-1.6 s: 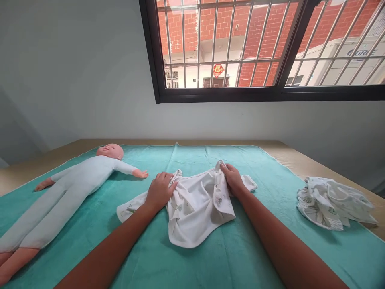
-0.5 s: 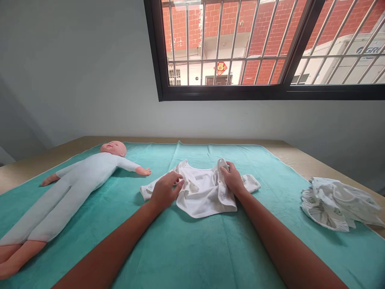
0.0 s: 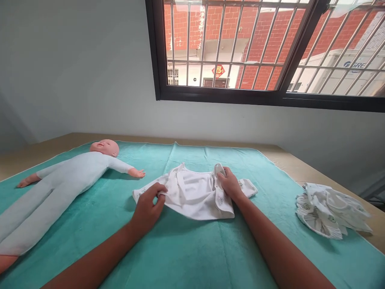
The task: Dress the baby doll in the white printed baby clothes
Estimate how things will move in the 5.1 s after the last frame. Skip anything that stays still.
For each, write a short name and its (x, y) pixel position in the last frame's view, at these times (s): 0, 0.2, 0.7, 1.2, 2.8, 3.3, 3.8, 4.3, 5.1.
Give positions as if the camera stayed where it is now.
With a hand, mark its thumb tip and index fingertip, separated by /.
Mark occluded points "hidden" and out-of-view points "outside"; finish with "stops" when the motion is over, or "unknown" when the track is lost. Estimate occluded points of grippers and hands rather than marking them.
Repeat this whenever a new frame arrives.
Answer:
white printed baby shirt: (196, 193) (195, 193) (195, 197) (198, 194) (198, 210) (200, 211) (203, 210) (201, 205) (199, 208)
left hand: (161, 194)/(166, 193) (155, 200)/(157, 202) (178, 214)/(178, 219) (183, 221)/(185, 222) (144, 179)/(142, 177) (134, 175)/(136, 169) (188, 242)/(184, 224) (181, 227)/(178, 231) (183, 232)/(179, 232)
right hand: (220, 174)/(219, 170) (220, 174)/(218, 171) (221, 185)/(225, 189) (236, 213)/(244, 217) (258, 191)/(258, 188) (265, 192)/(266, 188) (226, 188)/(226, 186) (226, 181)/(225, 177) (184, 182)/(186, 178)

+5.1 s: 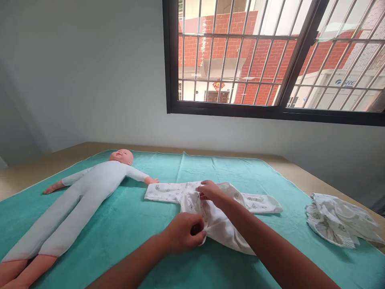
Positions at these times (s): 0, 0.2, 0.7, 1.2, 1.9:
white printed baby shirt: (214, 215) (206, 210) (210, 209) (213, 213) (207, 217)
left hand: (202, 238)/(199, 237) (190, 211)/(187, 215) (207, 239)/(205, 232) (201, 238)/(200, 232) (172, 192)/(168, 206)
right hand: (197, 190)/(198, 186) (192, 178)/(193, 181) (219, 232)/(225, 235) (248, 229)/(252, 234) (269, 207)/(273, 211)

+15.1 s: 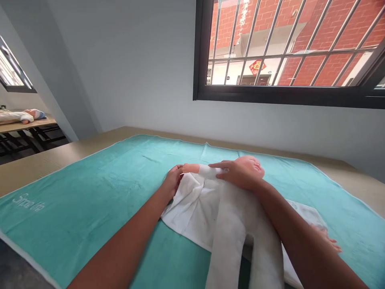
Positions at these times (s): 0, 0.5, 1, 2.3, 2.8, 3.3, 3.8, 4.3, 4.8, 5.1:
white printed baby shirt: (200, 210) (198, 216) (199, 227) (281, 247) (272, 249) (205, 200) (206, 196) (213, 191) (211, 192) (212, 195)
baby doll with white cloth body: (242, 209) (242, 218) (244, 207) (237, 206) (230, 212) (224, 217) (226, 216) stops
left hand: (188, 170)/(186, 170) (193, 168)/(191, 169) (215, 201)/(227, 187) (211, 175)/(212, 180) (229, 193)/(227, 197) (189, 177)/(189, 178) (203, 176)/(197, 187) (207, 177)/(209, 176) (202, 209)/(195, 211) (207, 213)/(193, 221)
right hand: (219, 176)/(211, 169) (221, 183)/(214, 183) (235, 159)/(233, 153) (262, 169)/(255, 154) unknown

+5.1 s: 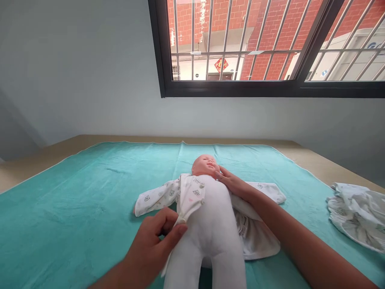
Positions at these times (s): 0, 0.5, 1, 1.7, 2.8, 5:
white printed baby shirt: (190, 197) (195, 229) (191, 226) (191, 228) (198, 232) (274, 226)
baby doll with white cloth body: (209, 212) (215, 218) (213, 218) (211, 219) (220, 230) (198, 210)
left hand: (185, 221)/(171, 235) (171, 202)/(174, 196) (158, 199)/(165, 185) (174, 214)/(187, 196) (211, 212)/(220, 210) (256, 197)/(245, 188)
right hand: (216, 171)/(211, 165) (215, 173)/(210, 166) (213, 172)/(209, 166) (203, 179)/(206, 201) (264, 195)/(263, 200) (307, 192)/(283, 192)

